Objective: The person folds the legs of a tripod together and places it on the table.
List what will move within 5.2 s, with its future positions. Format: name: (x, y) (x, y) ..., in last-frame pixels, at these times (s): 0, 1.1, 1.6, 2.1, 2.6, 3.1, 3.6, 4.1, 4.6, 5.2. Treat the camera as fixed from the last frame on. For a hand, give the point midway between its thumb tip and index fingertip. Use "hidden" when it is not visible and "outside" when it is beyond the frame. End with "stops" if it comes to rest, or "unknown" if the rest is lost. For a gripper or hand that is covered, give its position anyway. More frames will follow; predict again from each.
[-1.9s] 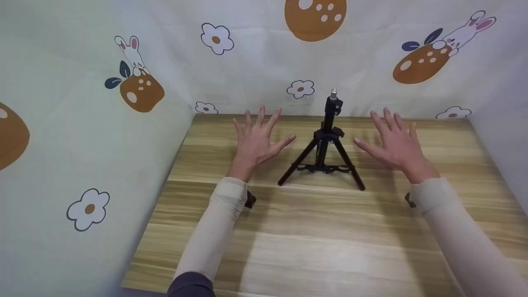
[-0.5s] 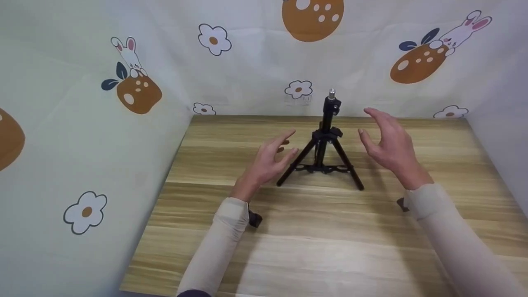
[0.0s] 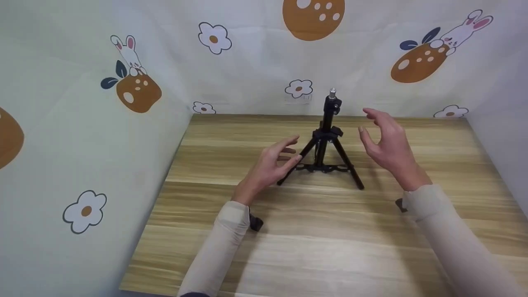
left hand: (296, 149) (297, 160) (298, 162) (297, 162) (297, 163) (297, 163) (297, 162) (298, 161) stops
right hand: (359, 122) (345, 117) (339, 111) (336, 108) (334, 107) stops

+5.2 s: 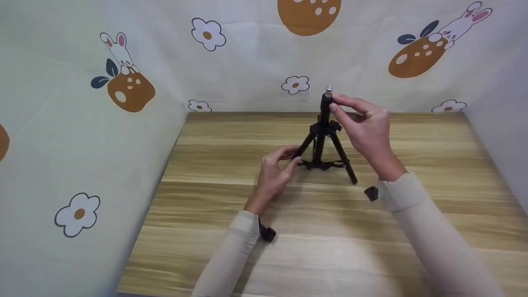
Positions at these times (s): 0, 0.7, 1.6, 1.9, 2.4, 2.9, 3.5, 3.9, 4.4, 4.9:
left hand: (298, 155) (299, 154) (301, 152) (301, 152) (301, 150) (302, 150) (303, 149) stops

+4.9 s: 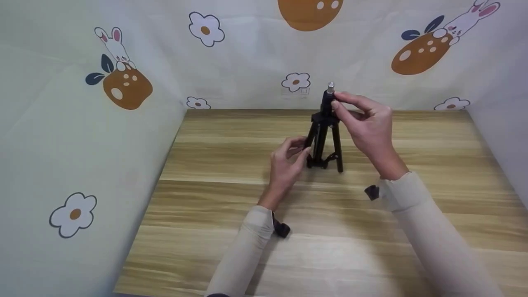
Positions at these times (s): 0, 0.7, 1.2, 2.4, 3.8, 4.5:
right hand: (332, 102) (332, 103) (332, 103) (332, 103) (336, 138) (331, 141)

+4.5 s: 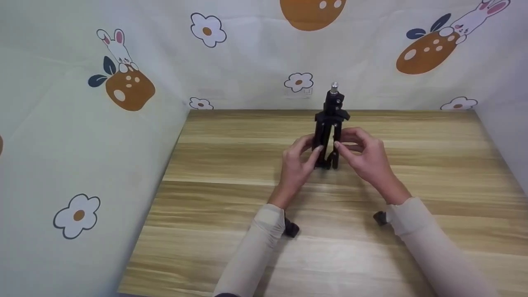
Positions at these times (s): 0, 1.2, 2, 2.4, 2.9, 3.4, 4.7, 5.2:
left hand: (318, 144) (317, 143) (316, 141) (317, 141) (317, 142) (317, 143) (323, 156) (323, 156)
right hand: (334, 143) (330, 142) (328, 148) (324, 152) (342, 137) (334, 139) stops

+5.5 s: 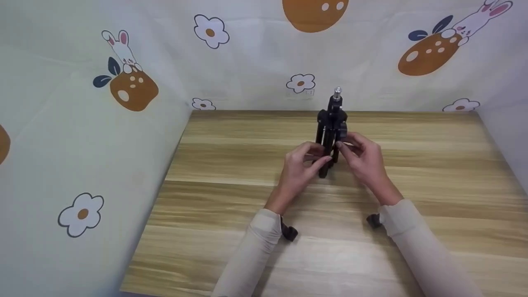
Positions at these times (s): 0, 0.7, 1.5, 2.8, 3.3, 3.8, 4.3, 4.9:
black folding tripod: (330, 136) (330, 136) (330, 136) (329, 137) (330, 137) (329, 137) (323, 135) (319, 139)
left hand: (324, 156) (324, 157) (324, 159) (328, 136) (337, 104) (333, 104) (309, 105) (286, 116)
right hand: (333, 142) (333, 142) (332, 143) (327, 163) (326, 165) (327, 164) (335, 162) (347, 159)

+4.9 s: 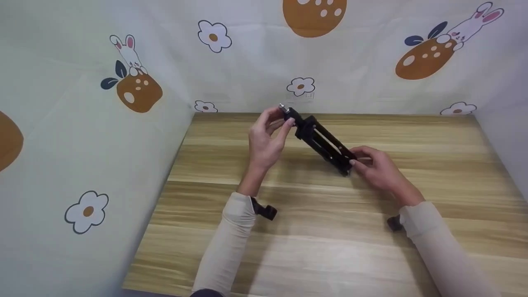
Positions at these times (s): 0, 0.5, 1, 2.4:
black folding tripod: (318, 140) (316, 146) (311, 152) (312, 163)
left hand: (286, 118) (274, 129) (265, 141) (267, 163)

